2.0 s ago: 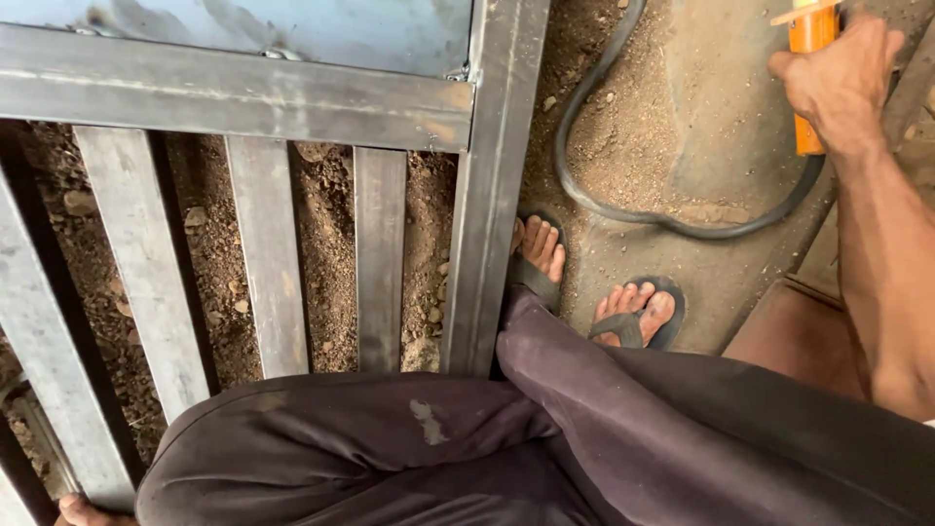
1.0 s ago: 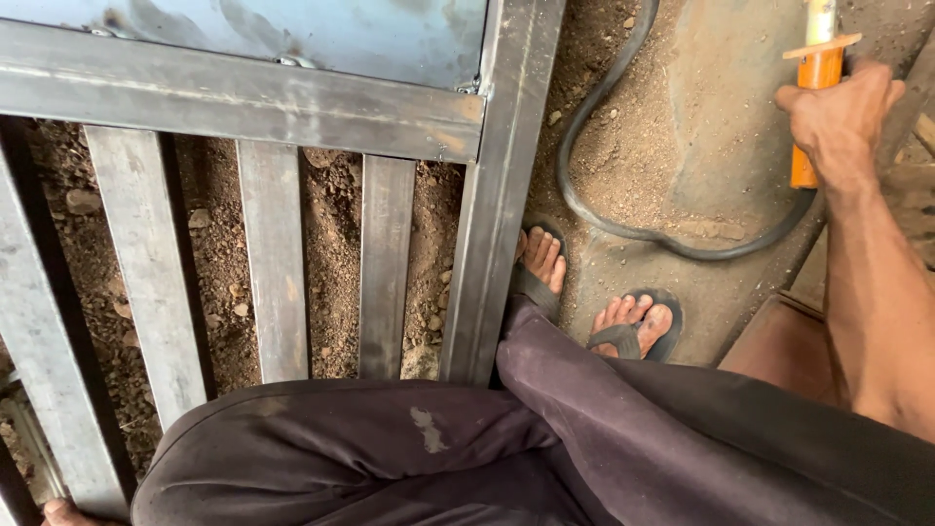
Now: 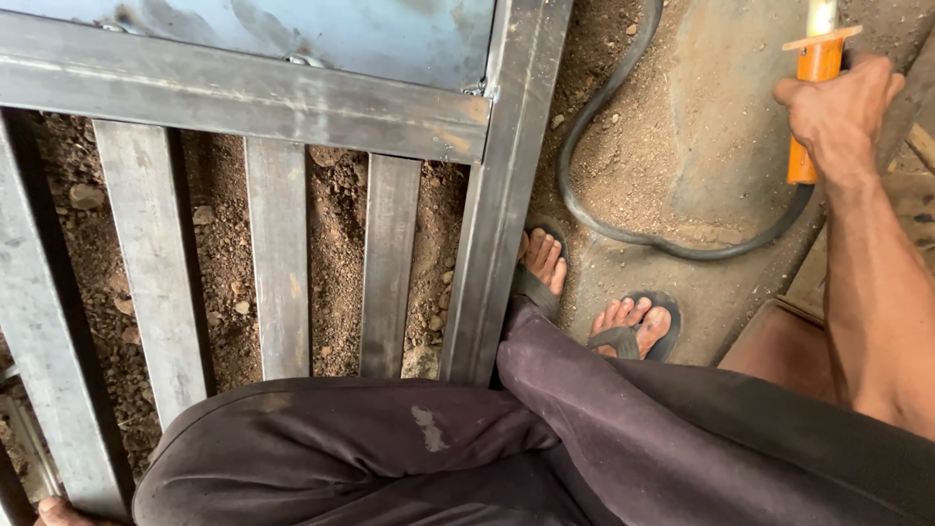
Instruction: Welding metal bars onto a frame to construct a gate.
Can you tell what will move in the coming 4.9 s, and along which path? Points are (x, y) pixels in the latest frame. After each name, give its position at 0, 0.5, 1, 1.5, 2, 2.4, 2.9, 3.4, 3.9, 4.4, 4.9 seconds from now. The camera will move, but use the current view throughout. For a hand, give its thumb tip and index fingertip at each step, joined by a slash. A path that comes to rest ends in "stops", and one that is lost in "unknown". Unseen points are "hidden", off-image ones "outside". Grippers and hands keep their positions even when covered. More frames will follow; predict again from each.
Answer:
orange electrode holder: (818, 66) (827, 54) (831, 38) (784, 39) (747, 67) (757, 88) (705, 251) (713, 256) (713, 205) (663, 236) (645, 238)
bundle of welding rods: (34, 456) (43, 451) (37, 448) (5, 474) outside outside hidden hidden hidden hidden hidden
left hand: (657, 338)/(667, 316) (658, 339)/(664, 316) (494, 413)/(494, 393) (327, 500)/(325, 479) unknown
right hand: (794, 92)/(827, 90) (802, 87)/(812, 80) (800, 71)/(803, 65) (757, 67)/(780, 56) (724, 92)/(770, 75) (715, 137)/(715, 86) (664, 360)/(560, 191) (667, 346)/(586, 205) (692, 298)/(582, 197) (639, 312)/(557, 207) (623, 314)/(553, 216)

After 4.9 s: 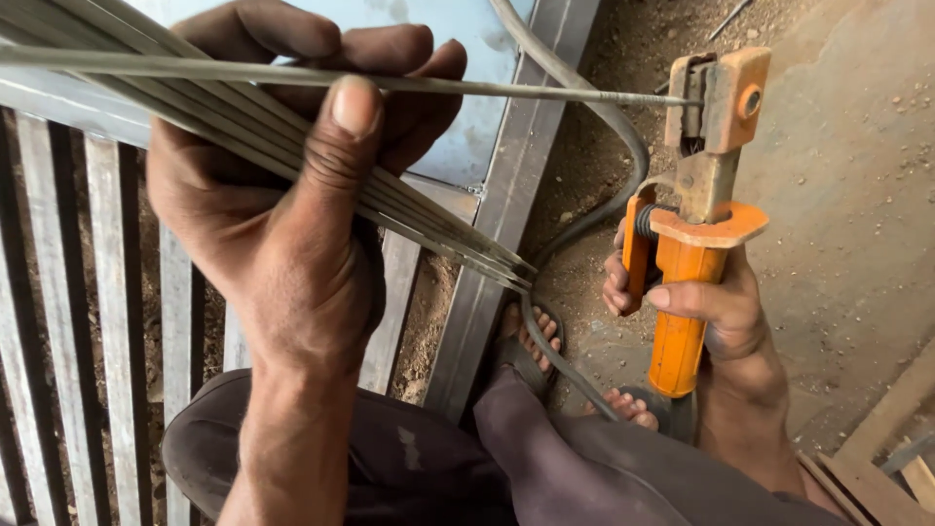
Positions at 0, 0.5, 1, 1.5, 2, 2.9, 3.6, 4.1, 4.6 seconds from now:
orange electrode holder: (695, 245) (685, 236) (676, 241) (672, 251) (658, 262) (713, 249) (530, 359) (419, 425) (304, 486)
bundle of welding rods: (299, 153) (292, 155) (301, 149) (285, 170) (279, 185) (261, 236) outside (328, 521) (333, 511)
single welding rod: (358, 80) (339, 91) (328, 91) (301, 108) (288, 136) (449, 133) (371, 243) (333, 296) (250, 356)
left hand: (353, 87)/(335, 79) (350, 102)/(327, 85) (352, 102)/(337, 71) (321, 118)/(312, 80) (319, 141)/(317, 112) (277, 210)/(303, 186) outside (326, 520)/(319, 514) (336, 501)/(334, 513)
right hand: (665, 294)/(631, 225) (655, 282)/(629, 216) (649, 290)/(620, 227) (642, 303)/(618, 234) (632, 310)/(605, 253) (647, 338)/(613, 262) unknown

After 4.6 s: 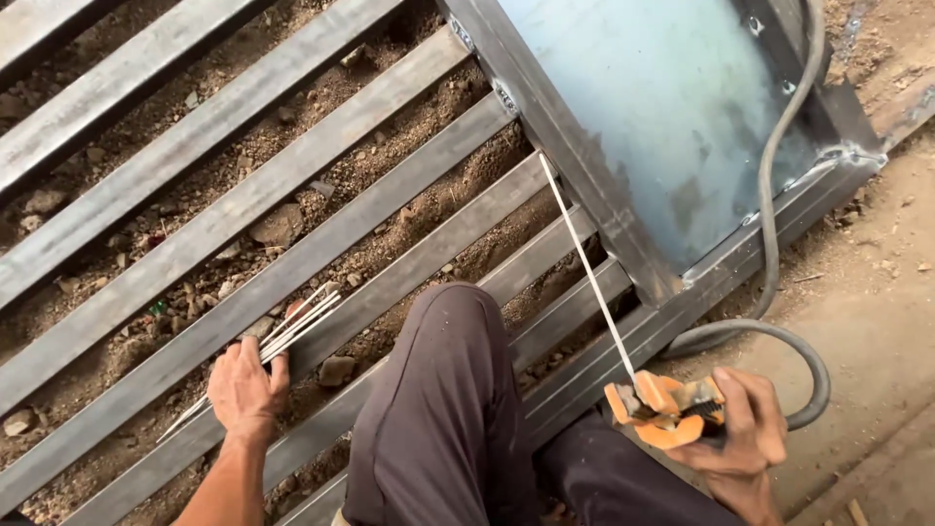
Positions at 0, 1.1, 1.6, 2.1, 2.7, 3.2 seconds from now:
orange electrode holder: (672, 415) (661, 404) outside outside outside (881, 503)
bundle of welding rods: (263, 355) (257, 355) hidden hidden outside outside
single welding rod: (587, 266) (586, 257) outside outside outside outside
right hand: (655, 421)/(719, 369) (646, 415)/(716, 369) outside outside outside/(906, 477) outside/(843, 467)

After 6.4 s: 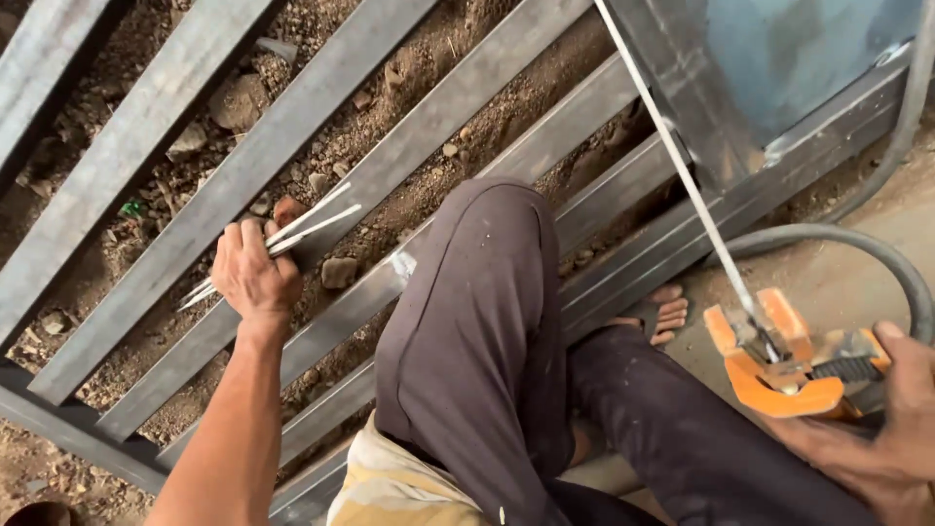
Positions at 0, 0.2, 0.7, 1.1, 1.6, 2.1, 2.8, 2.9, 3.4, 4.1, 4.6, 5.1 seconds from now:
orange electrode holder: hidden (759, 319) (741, 282) (742, 270) (730, 275) (738, 281) (731, 276) (805, 248) (778, 297) (743, 281) (730, 276) (728, 281)
bundle of welding rods: (270, 245) (271, 231) (301, 230) (304, 229) (304, 231) (309, 229) stops
single welding rod: hidden (645, 102) (628, 84) (641, 82) (638, 86) (635, 79) (636, 78) (673, 35) (671, 67) (646, 85) (641, 82) (642, 90)
left hand: (271, 224)/(267, 233) (271, 218)/(268, 231) (302, 209)/(299, 218) (306, 216)/(301, 218) (307, 218)/(302, 220) (309, 214)/(305, 222) (313, 217)/(308, 222) (314, 217)/(310, 223) (312, 219)/(309, 225) (313, 221)/(310, 226) (313, 216)/(310, 224) (320, 221)/(313, 222)

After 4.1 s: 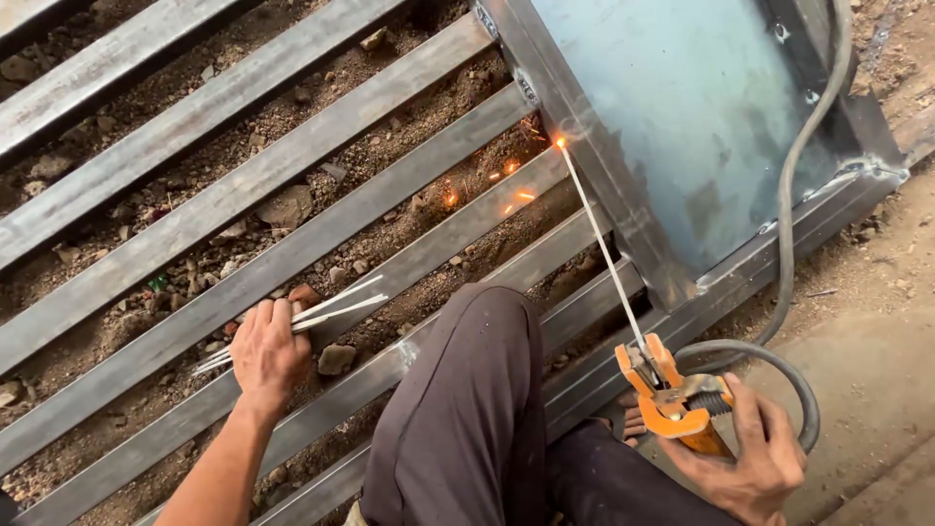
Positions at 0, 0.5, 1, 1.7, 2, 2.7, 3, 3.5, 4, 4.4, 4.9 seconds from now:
orange electrode holder: (675, 402) (666, 397) (666, 401) (658, 408) (663, 400) (654, 400) (652, 395) (651, 405) (656, 400) stops
single welding rod: (602, 245) (599, 243) (602, 250) (585, 247) (596, 244) (588, 246) (592, 249) (582, 249) (594, 252) stops
right hand: (667, 415)/(734, 377) (658, 413)/(725, 370) (654, 409)/(721, 380) (651, 421)/(718, 377) (654, 414)/(720, 376) (645, 416)/(710, 375) (639, 408)/(707, 370) (643, 421)/(707, 377) (646, 406)/(711, 373) stops

